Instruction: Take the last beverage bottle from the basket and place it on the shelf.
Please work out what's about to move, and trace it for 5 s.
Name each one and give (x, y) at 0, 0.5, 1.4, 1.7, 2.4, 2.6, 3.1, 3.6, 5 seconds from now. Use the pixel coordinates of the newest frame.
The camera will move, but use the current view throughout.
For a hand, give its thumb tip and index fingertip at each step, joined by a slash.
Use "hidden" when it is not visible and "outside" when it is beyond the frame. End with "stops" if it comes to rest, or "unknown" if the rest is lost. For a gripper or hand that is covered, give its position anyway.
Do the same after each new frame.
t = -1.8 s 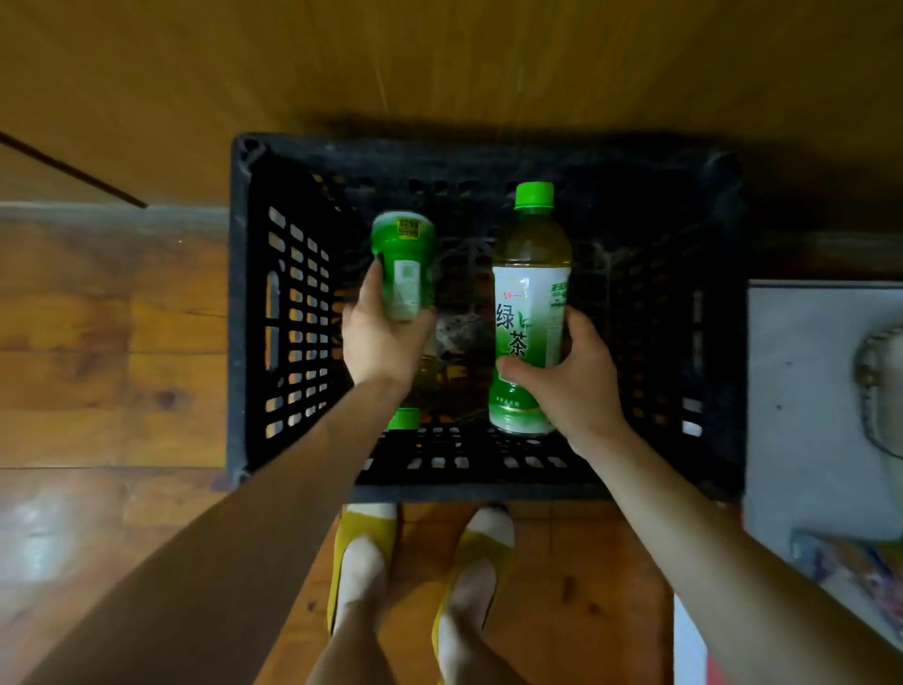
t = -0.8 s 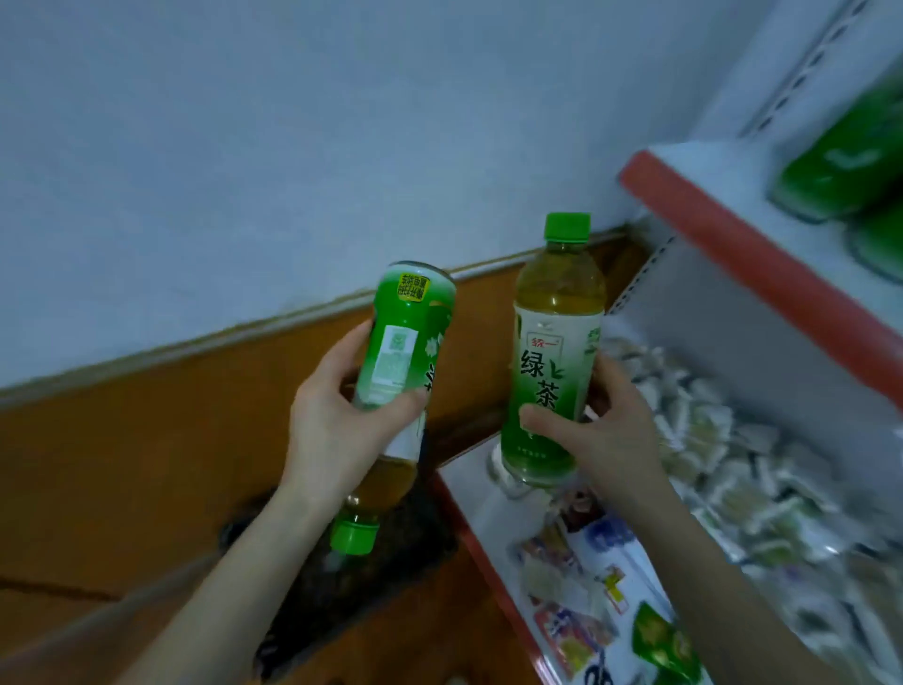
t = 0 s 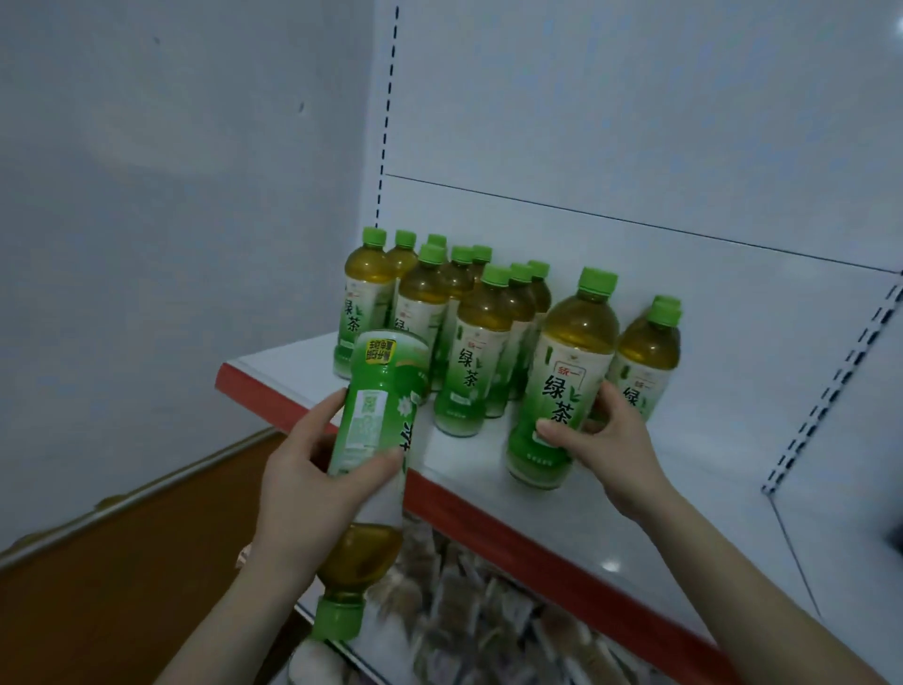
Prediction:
green tea bottle: (564, 381) (554, 396) (538, 377) stops
green tea bottle: (367, 473) (418, 464) (385, 445) (403, 424) (521, 412) (548, 398) (627, 402) (609, 411) (598, 396)
left hand: (417, 460)/(368, 387) (450, 445)/(404, 388) (409, 430)/(377, 367) (424, 407)/(377, 349) (448, 367)/(453, 323) (478, 397)/(465, 359) (522, 479)/(510, 446) (486, 488)/(463, 496) (333, 361)/(323, 328)
right hand: (534, 428)/(561, 376) (530, 440)/(559, 393) (512, 413)/(552, 383) (517, 403)/(559, 376) (621, 457)/(602, 411) (652, 400)/(632, 402) (608, 425)/(630, 391) (600, 434)/(630, 408) (384, 378)/(419, 359)

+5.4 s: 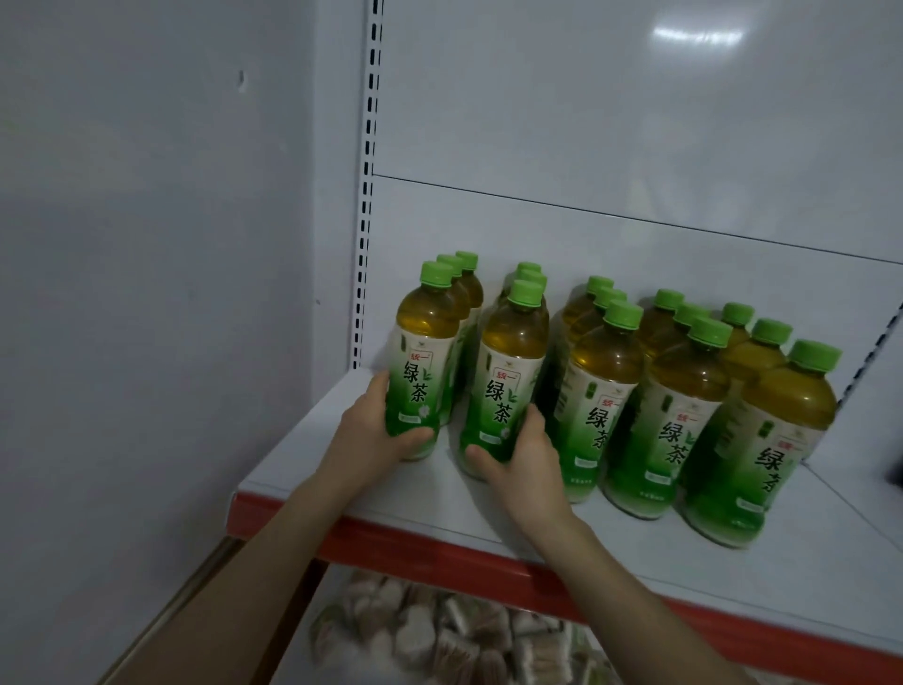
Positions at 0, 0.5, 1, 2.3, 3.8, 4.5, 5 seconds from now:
green tea bottle: (422, 362) (425, 364) (430, 362) (403, 364) (426, 363) stops
left hand: (437, 431)/(410, 369) (422, 423)/(407, 356) (433, 422)/(416, 352) (412, 414)/(401, 354) (431, 412)/(422, 354) (431, 413)/(424, 357) (436, 434)/(424, 366)
right hand: (465, 446)/(516, 396) (475, 443)/(522, 393) (478, 444)/(524, 394) (446, 253)/(456, 234) (509, 350)/(547, 297) (482, 420)/(542, 363) (472, 430)/(540, 371)

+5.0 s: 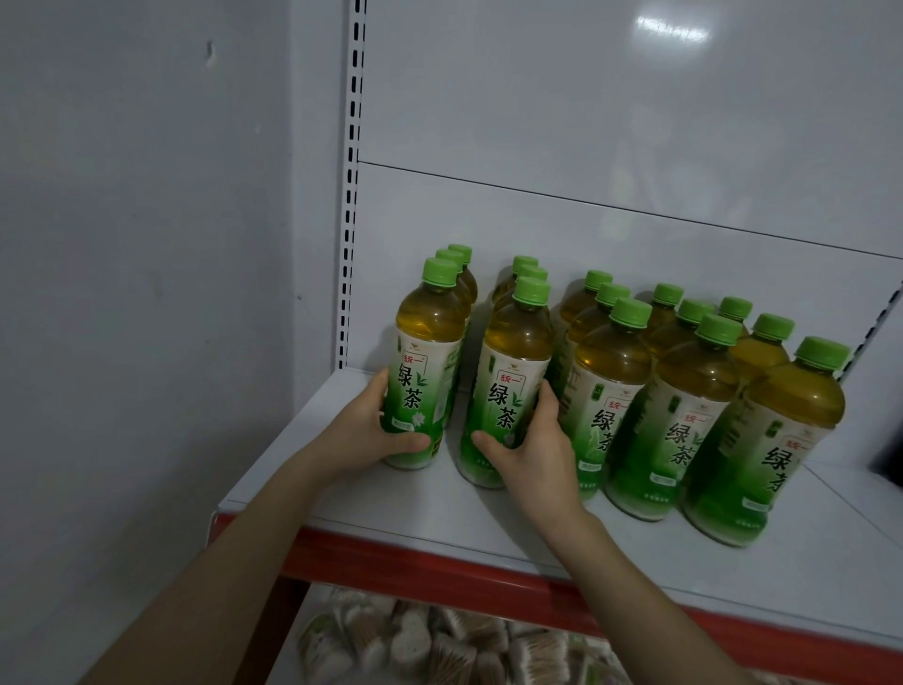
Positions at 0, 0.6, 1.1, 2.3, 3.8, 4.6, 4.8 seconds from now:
green tea bottle: (681, 419) (681, 419) (681, 419) (709, 427) (691, 422) (675, 420) (681, 423)
green tea bottle: (602, 400) (602, 400) (602, 400) (632, 408) (599, 405) stops
left hand: (433, 440)/(419, 367) (435, 449)/(417, 375) (438, 451)/(414, 379) (596, 465)/(556, 406) (685, 495)/(649, 443) (682, 503)/(644, 445) (690, 505)/(654, 451)
right hand: (472, 435)/(541, 371) (470, 445)/(540, 379) (473, 451)/(536, 382) (651, 474)/(683, 441) (773, 505)/(805, 491) (739, 503)/(763, 468) (740, 503)/(755, 466)

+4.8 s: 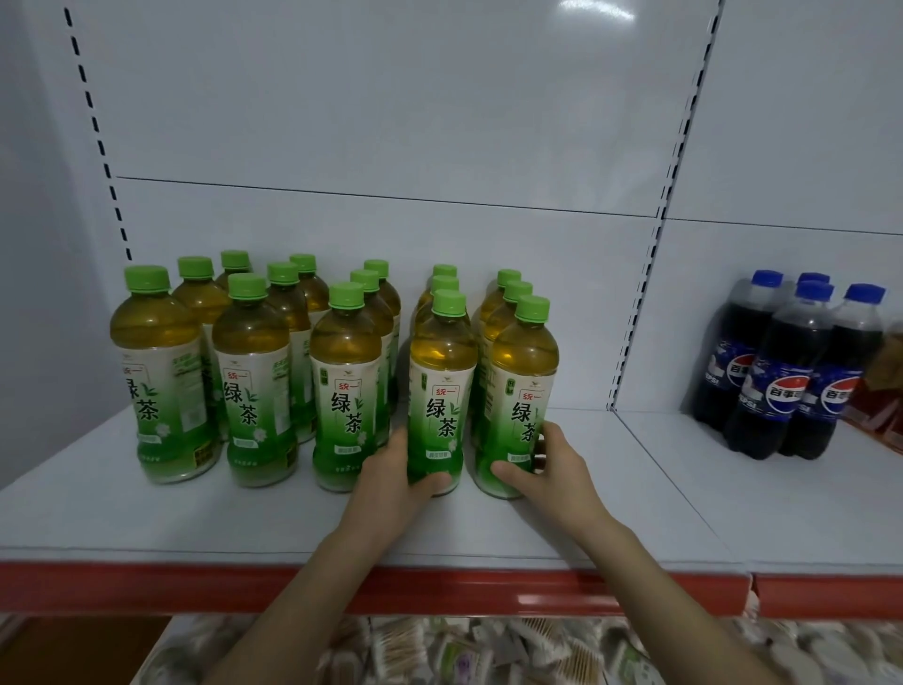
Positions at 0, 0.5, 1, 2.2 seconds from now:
left hand: (448, 471)/(424, 425) (446, 471)/(422, 426) (447, 470)/(422, 422) (442, 485)/(415, 465)
right hand: (493, 461)/(516, 424) (494, 467)/(515, 422) (496, 468)/(525, 425) (508, 477)/(546, 446)

